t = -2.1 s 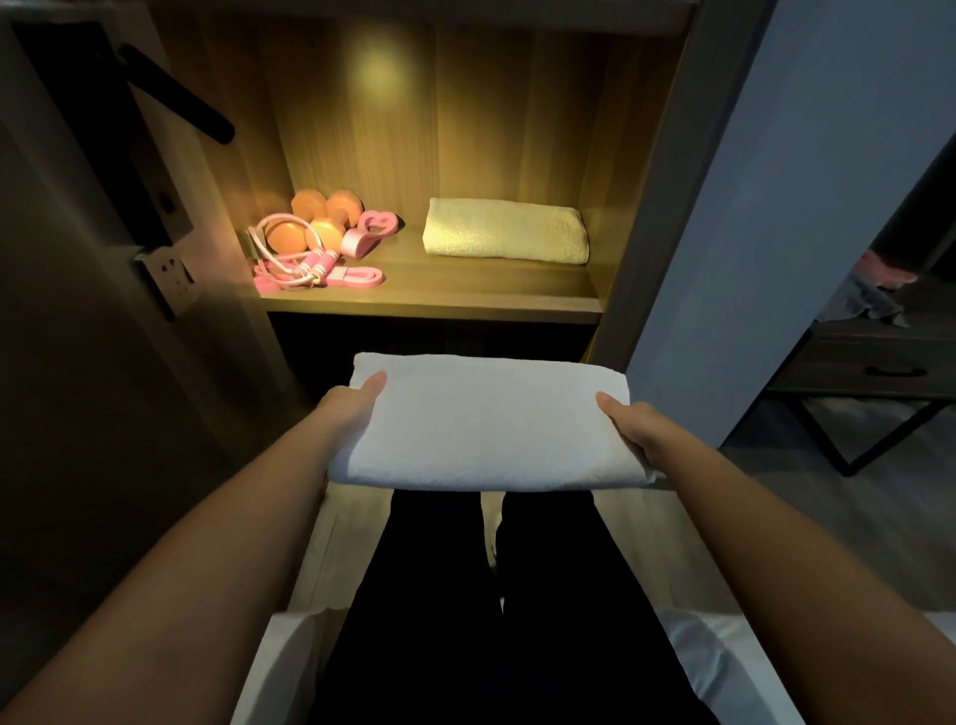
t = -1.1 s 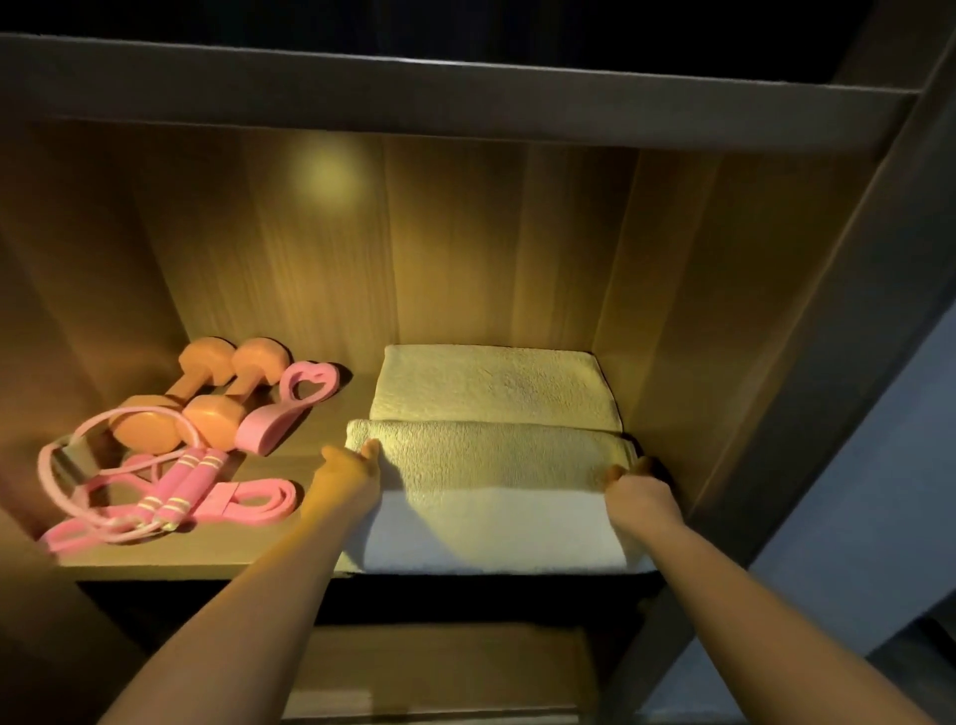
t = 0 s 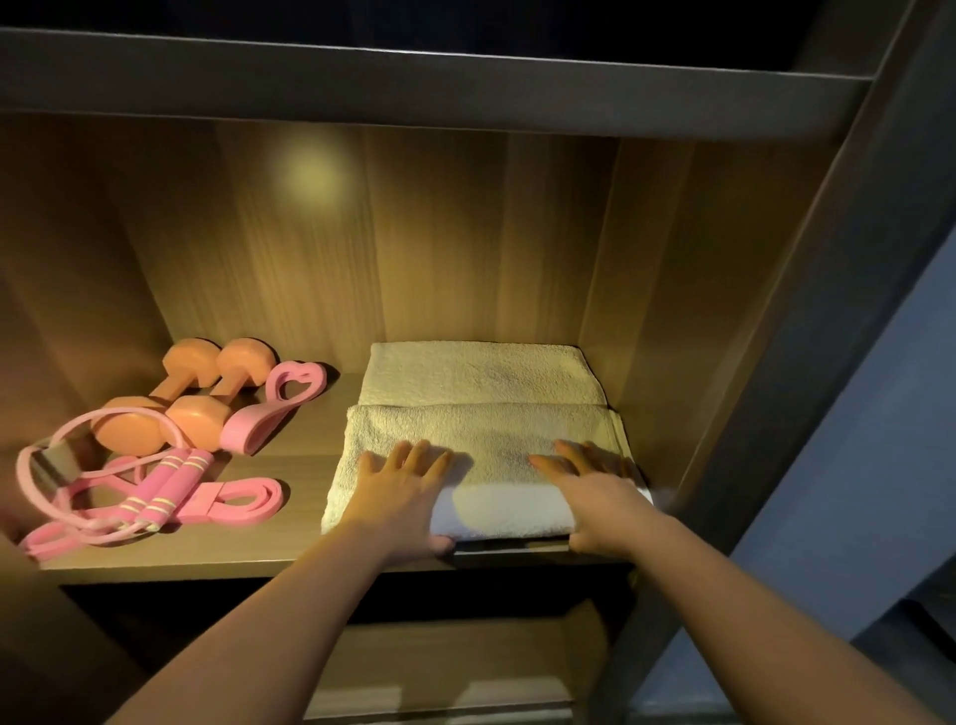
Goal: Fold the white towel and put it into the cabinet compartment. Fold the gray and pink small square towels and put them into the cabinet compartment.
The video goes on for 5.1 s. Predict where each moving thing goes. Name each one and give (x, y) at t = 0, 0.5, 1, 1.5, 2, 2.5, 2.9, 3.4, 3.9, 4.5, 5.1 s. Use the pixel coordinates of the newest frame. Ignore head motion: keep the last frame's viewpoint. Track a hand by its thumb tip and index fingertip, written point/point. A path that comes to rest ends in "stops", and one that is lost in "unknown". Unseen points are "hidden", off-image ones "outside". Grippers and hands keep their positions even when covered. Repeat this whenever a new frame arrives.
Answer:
white folded towel: (487, 469) (490, 468) (489, 468) (488, 470) (488, 472) (514, 456) stops
left hand: (456, 538)/(456, 445) (450, 538)/(464, 444) (430, 535)/(459, 444) (418, 524)/(459, 443) (377, 510)/(422, 446) (467, 464)/(453, 400) (591, 507)/(564, 416) (525, 406)/(500, 378) (620, 175)/(555, 222) outside outside
right hand: (581, 534)/(534, 446) (574, 532)/(532, 446) (564, 526)/(521, 445) (592, 528)/(525, 446) (617, 509)/(566, 441) (600, 478)/(595, 408) (747, 540)/(749, 429) (587, 429)/(587, 368) (723, 244)/(693, 195) outside outside

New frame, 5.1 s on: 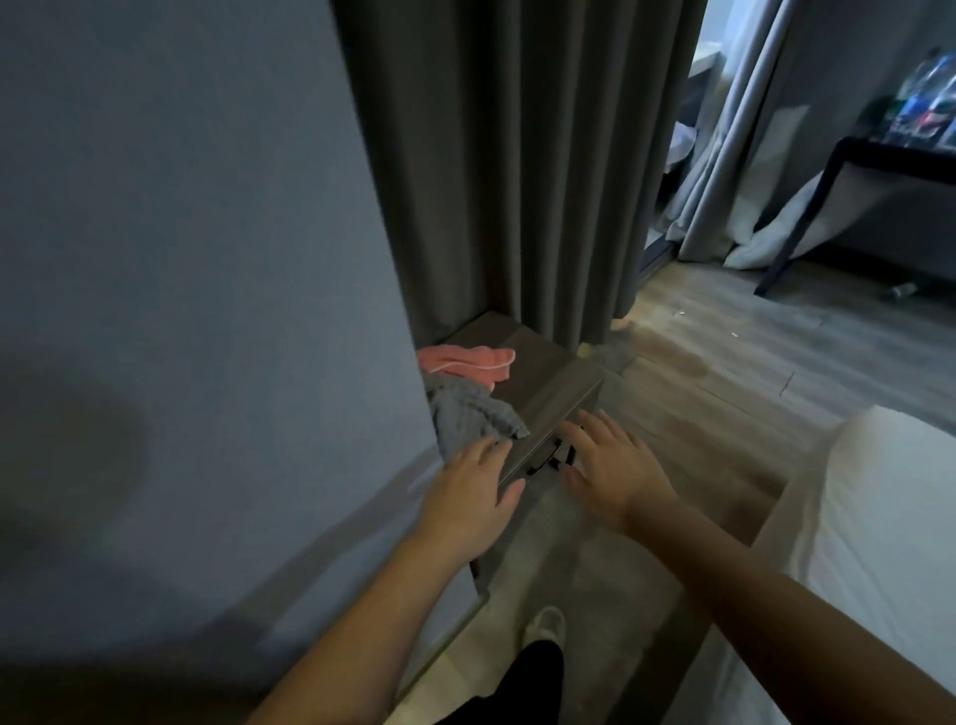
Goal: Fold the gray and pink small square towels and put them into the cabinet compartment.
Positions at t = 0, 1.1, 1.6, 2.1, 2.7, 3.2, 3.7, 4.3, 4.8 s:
gray textured square towel: (471, 414) (471, 414) (477, 421) (543, 418) (573, 445) outside outside outside outside
gray textured square towel: hidden (425, 374) (432, 402) (541, 388) (559, 405) (454, 648) outside outside outside
pink small square towels: (468, 363) (468, 363) (479, 372) (559, 351) (606, 337) (529, 552) outside outside outside
left hand: (521, 473)/(505, 432) (486, 390)/(456, 372) (479, 416)/(467, 406) (524, 391)/(510, 373) (544, 398)/(522, 390) (420, 659)/(390, 634) outside outside outside
right hand: (556, 458)/(557, 412) (504, 367)/(479, 346) (489, 387)/(483, 385) (550, 343)/(540, 343) (565, 326)/(557, 328) (447, 534)/(443, 541) outside outside outside

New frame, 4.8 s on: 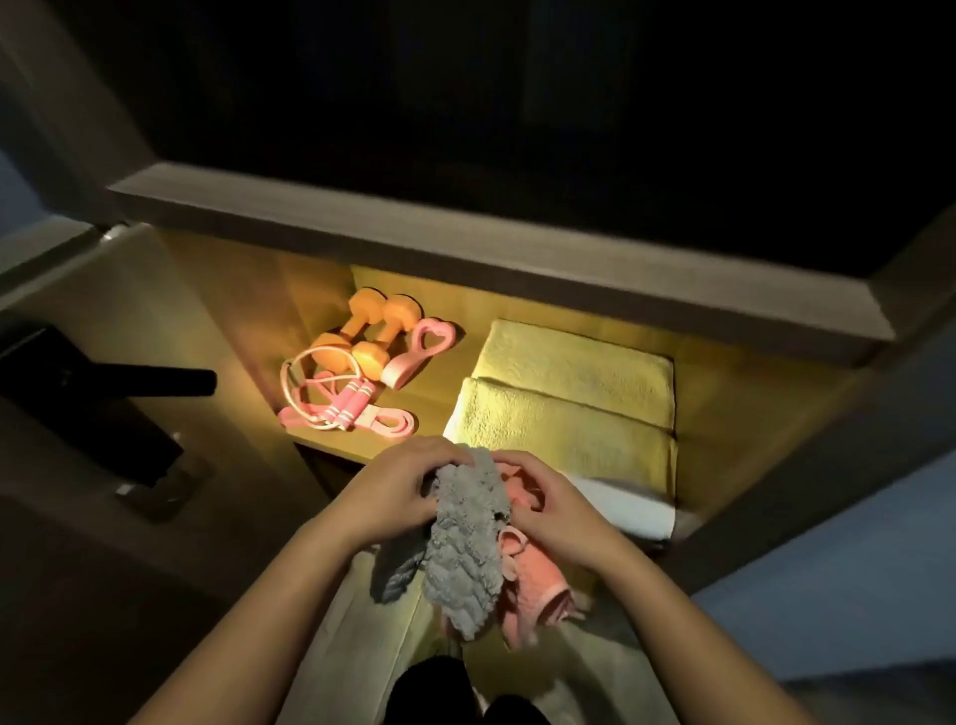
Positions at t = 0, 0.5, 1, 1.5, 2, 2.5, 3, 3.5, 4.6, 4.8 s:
gray textured square towel: (403, 561) outside outside outside outside outside outside outside (502, 639) (521, 572)
gray textured square towel: (466, 538) outside outside outside outside outside outside outside outside hidden
pink small square towels: (532, 568) outside outside (447, 677) stops
left hand: (464, 501)/(473, 469) outside outside outside outside/(395, 691) outside/(447, 690) outside outside/(413, 714) (391, 531)/(406, 540) (414, 468)/(432, 465)
right hand: (489, 501)/(481, 453) outside outside outside (460, 707)/(454, 699) (499, 717)/(470, 679) outside outside (664, 613)/(646, 616) (661, 536)/(647, 538)

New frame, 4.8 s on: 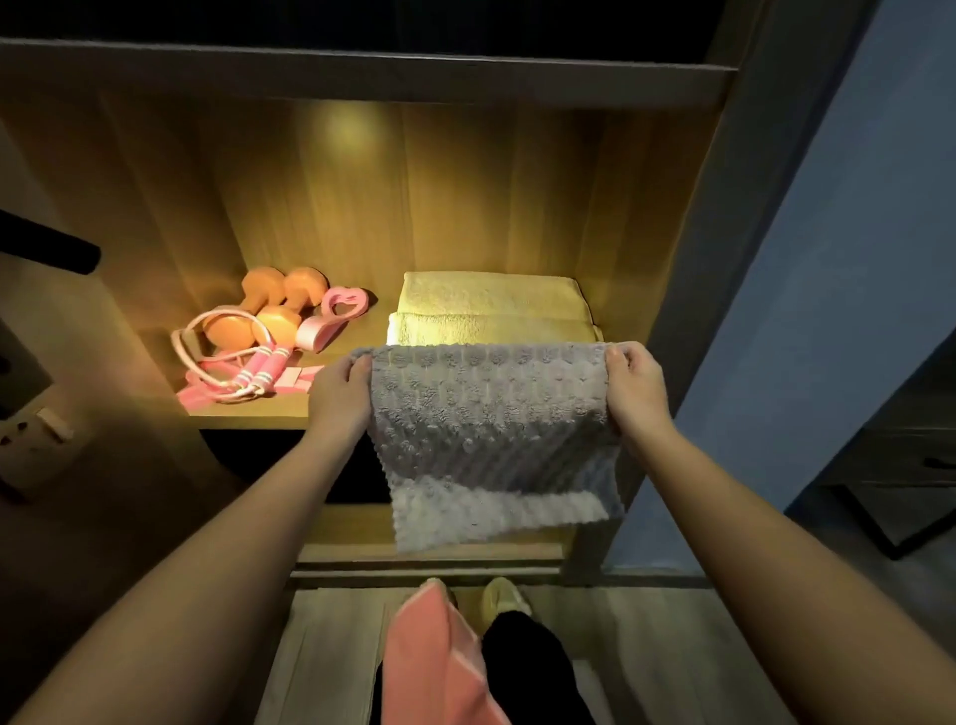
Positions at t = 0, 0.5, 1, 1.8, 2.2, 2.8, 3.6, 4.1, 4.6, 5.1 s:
gray textured square towel: (496, 437) (492, 384) (489, 372) (491, 387) (492, 391) (489, 405) (493, 357) (490, 340) (487, 320) (479, 309)
left hand: (360, 352)/(378, 354) (403, 332)/(397, 339) (475, 347)/(472, 339) (393, 400)/(373, 392) (415, 449)/(398, 440) (407, 469)/(403, 469) (396, 339)/(394, 354) (410, 328)/(404, 339) (445, 341)/(444, 322) (463, 348)/(454, 324)
right hand: (613, 346)/(601, 362) (577, 333)/(579, 348) (495, 353)/(495, 325) (578, 406)/(596, 377) (561, 453)/(584, 442) (576, 475)/(577, 484) (594, 341)/(601, 369) (582, 349)/(586, 348) (550, 338)/(556, 319) (511, 356)/(515, 332)

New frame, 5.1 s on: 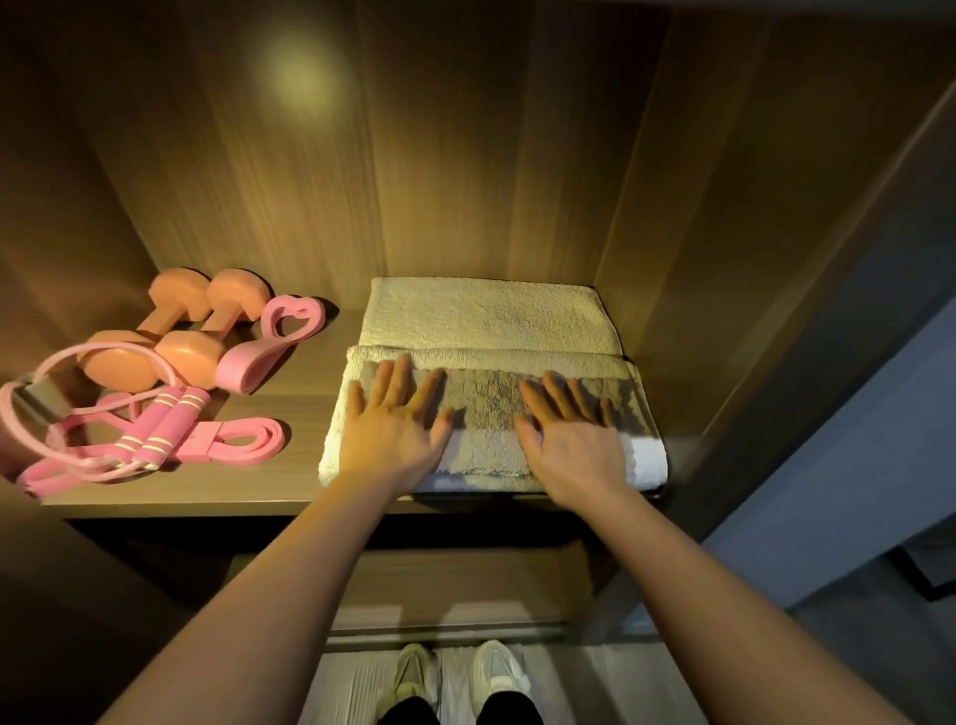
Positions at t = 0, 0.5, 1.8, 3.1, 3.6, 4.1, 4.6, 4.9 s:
gray textured square towel: (485, 422) (485, 422) (485, 422) (462, 426) (398, 411) (394, 426) (403, 423) (420, 420)
left hand: (449, 407)/(437, 363) (423, 409)/(403, 366) (434, 397)/(408, 341) (488, 369)/(508, 378) (360, 390)/(374, 379) (359, 397)/(340, 416) (371, 371)/(360, 379) (364, 364)/(364, 355)
right hand: (519, 416)/(523, 376) (456, 405)/(451, 364) (581, 416)/(591, 399) (482, 423)/(479, 408) (446, 473)/(422, 411) (466, 473)/(421, 426) (462, 479)/(421, 428) (469, 476)/(447, 414)

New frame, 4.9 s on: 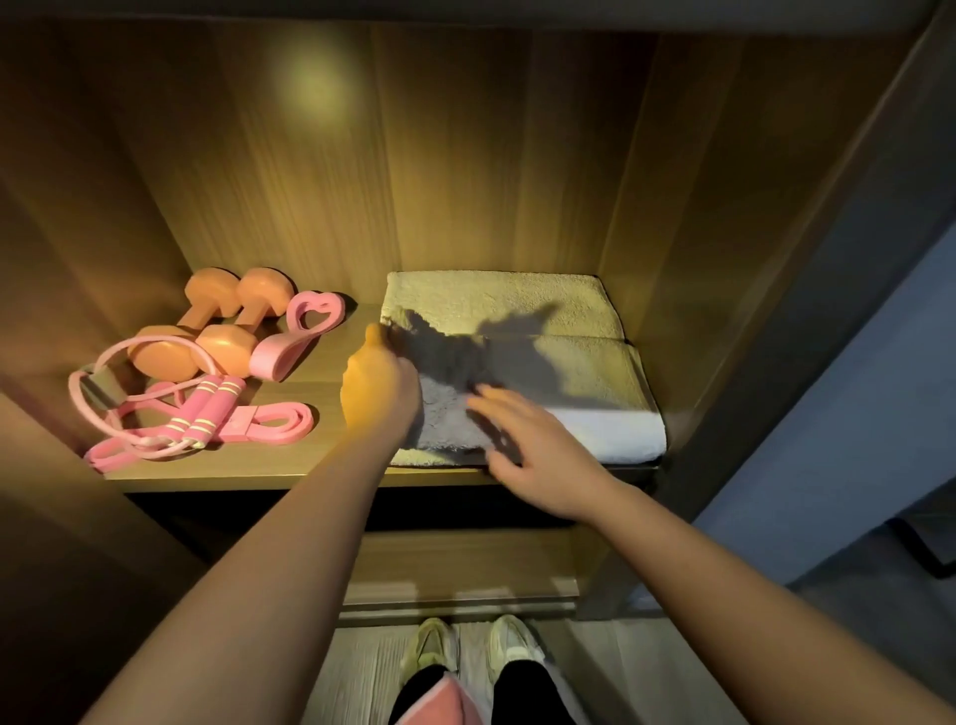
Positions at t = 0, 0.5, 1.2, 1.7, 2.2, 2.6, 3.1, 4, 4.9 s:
gray textured square towel: (444, 392) (434, 521) (425, 654) (410, 557) (412, 514) (451, 536) (494, 544) (483, 516) (454, 371)
left hand: (389, 350)/(388, 343) (412, 461)/(395, 459) (347, 631)/(337, 549) (316, 452)/(328, 475) (289, 432)/(327, 480) (322, 480)/(368, 496) (348, 489)/(394, 499) (395, 428)/(413, 462) (407, 335)/(400, 353)
right hand: (486, 447)/(465, 393) (536, 550)/(527, 507) outside (602, 587)/(581, 526) (545, 647)/(482, 660) (565, 630)/(495, 604) (620, 639)/(536, 536) (566, 528)/(483, 550) (500, 337)/(503, 357)

